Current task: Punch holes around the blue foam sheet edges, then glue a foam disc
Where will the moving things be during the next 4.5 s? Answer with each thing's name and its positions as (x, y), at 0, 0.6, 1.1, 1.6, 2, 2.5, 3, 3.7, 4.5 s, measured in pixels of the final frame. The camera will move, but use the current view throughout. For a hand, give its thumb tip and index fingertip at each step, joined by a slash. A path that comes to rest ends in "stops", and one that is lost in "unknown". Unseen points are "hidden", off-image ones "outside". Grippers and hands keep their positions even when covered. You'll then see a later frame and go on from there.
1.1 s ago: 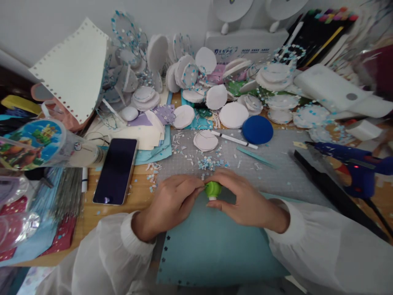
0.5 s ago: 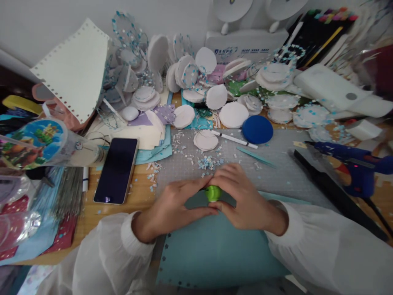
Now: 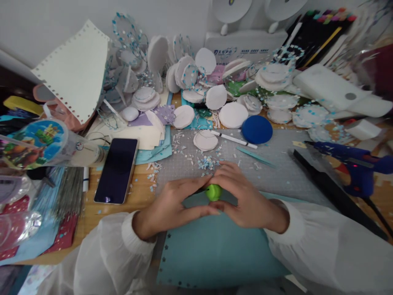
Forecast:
small green craft punch: (213, 193) (220, 191) (214, 183) (211, 188) (212, 188) (214, 189) (214, 193) stops
light blue sheet with punched edges: (221, 243) (221, 239) (220, 237) (222, 241) (223, 241) (221, 243) (219, 245) (213, 246) (210, 246)
left hand: (215, 215)/(216, 180) (200, 189)/(204, 189) (205, 188)/(203, 171) (218, 198)/(202, 182) (220, 203)/(200, 180) (218, 214)/(203, 175) (221, 206)/(206, 187) (216, 218)/(199, 180) (221, 222)/(201, 185)
right hand: (209, 199)/(209, 193) (214, 202)/(215, 191) (212, 191)/(215, 187) (213, 192)/(211, 190) (211, 194)/(209, 188) (211, 197)/(211, 188) (215, 197)/(215, 195) (211, 203)/(211, 192) (211, 205)/(209, 193)

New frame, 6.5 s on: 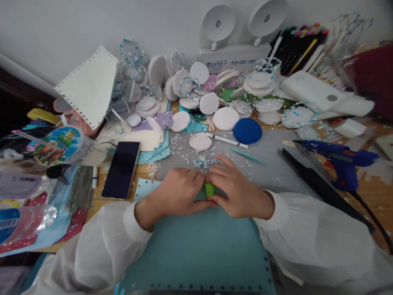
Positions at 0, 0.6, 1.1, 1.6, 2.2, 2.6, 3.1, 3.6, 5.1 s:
small green craft punch: (209, 189) (222, 156) (224, 151) (232, 147) (231, 146) (224, 148) (231, 146) (225, 150) (218, 177)
light blue sheet with punched edges: (196, 238) (196, 241) (196, 228) (196, 228) (196, 228) (196, 228) (196, 228) (196, 228) (198, 241)
left hand: (216, 204)/(200, 187) (210, 205)/(199, 187) (210, 195)/(200, 186) (201, 188)/(208, 167) (199, 187)/(204, 166) (199, 188)/(205, 167) (190, 175)/(199, 161) (194, 173)/(201, 157) (201, 204)/(197, 184)
right hand: (213, 192)/(210, 191) (222, 160)/(216, 160) (229, 142)/(213, 153) (237, 138)/(217, 146) (238, 142)/(222, 146) (230, 145)/(214, 150) (239, 137)/(219, 145) (231, 144)/(217, 151) (212, 185)/(212, 176)

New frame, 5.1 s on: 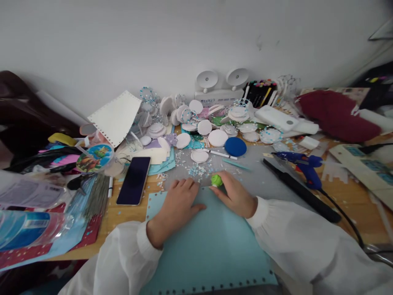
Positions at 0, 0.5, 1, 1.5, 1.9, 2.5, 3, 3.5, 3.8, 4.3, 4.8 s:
small green craft punch: (216, 180) (217, 182) (214, 182) (215, 183) (216, 184) (214, 189) (214, 189) (213, 188) (209, 190) stops
light blue sheet with punched edges: (203, 238) (201, 236) (201, 226) (198, 225) (199, 226) (199, 226) (199, 226) (197, 224) (194, 227) (190, 230) (195, 223)
left hand: (204, 206)/(200, 189) (199, 191)/(199, 191) (200, 188)/(202, 189) (199, 189)/(201, 190) (199, 189)/(202, 190) (199, 190)/(201, 191) (199, 190)/(202, 191) (197, 189)/(199, 190) (191, 191)/(193, 190) (173, 204)/(177, 187) (215, 197)/(201, 186)
right hand: (212, 187)/(212, 180) (212, 190)/(210, 178) (212, 190)/(208, 179) (213, 192)/(208, 180) (214, 193)/(208, 181) (212, 197)/(208, 187) (212, 198)/(210, 187) (210, 197)/(209, 187) (206, 198)/(202, 188) (205, 198)/(201, 189) (206, 196)/(204, 187)

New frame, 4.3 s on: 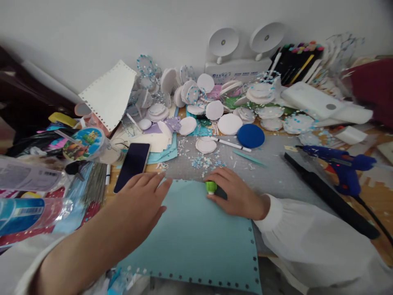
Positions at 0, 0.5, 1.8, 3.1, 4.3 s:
light blue sheet with punched edges: (189, 229) (195, 222) (193, 219) (193, 220) (194, 223)
left hand: (170, 203)/(177, 183) (220, 196)/(204, 181) (201, 185)/(200, 186) (220, 200)/(208, 186) (231, 205)/(209, 186)
right hand: (208, 195)/(205, 184) (209, 193)/(208, 182) (207, 195)/(207, 180) (210, 193)/(215, 190) (218, 193)/(219, 190)

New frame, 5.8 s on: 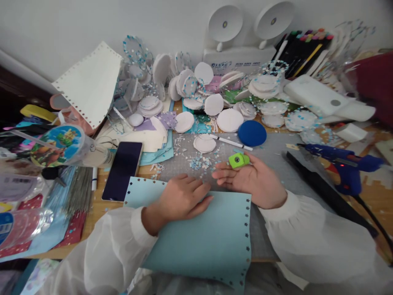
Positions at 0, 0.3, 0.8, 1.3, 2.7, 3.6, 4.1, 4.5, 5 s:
small green craft punch: (238, 161) (233, 166) (230, 170) (235, 164) (217, 188) (215, 191) (216, 192) (216, 194) (216, 196)
left hand: (211, 197)/(208, 191) (211, 196)/(208, 190) (209, 193)/(219, 174) (207, 193)/(209, 169) (203, 194)/(200, 196) stops
right hand: (243, 151)/(218, 169) (237, 157)/(214, 164) (236, 156)/(206, 172) (241, 155)/(220, 163) (213, 202)/(209, 183) (211, 204)/(208, 185) (214, 204)/(211, 189) (212, 210)/(211, 191) (213, 206)/(211, 192)

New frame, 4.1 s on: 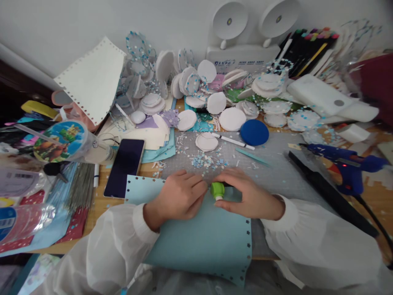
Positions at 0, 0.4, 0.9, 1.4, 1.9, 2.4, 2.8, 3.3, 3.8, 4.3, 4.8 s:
light blue sheet with punched edges: (189, 225) (189, 225) (188, 222) (187, 223) (187, 223) (187, 222) (187, 221) (188, 221) (187, 229) (186, 232) (177, 229)
left hand: (204, 192)/(202, 193) (203, 192)/(203, 192) (203, 194)/(203, 194) (204, 194)/(204, 195) (227, 214)/(211, 186) (226, 210)/(210, 188) (226, 210)/(208, 190) (229, 217)/(215, 182) (228, 218)/(214, 182) (233, 210)/(212, 189) (226, 215)/(207, 185)
right hand: (215, 202)/(213, 186) (214, 207)/(213, 188) (215, 204)/(212, 189) (213, 202)/(213, 191) (215, 199)/(218, 195) (215, 198)/(217, 194) (216, 197)/(217, 194) (220, 198)/(221, 191) (219, 196)/(220, 190) (222, 196)/(223, 193) (219, 200)/(221, 189)

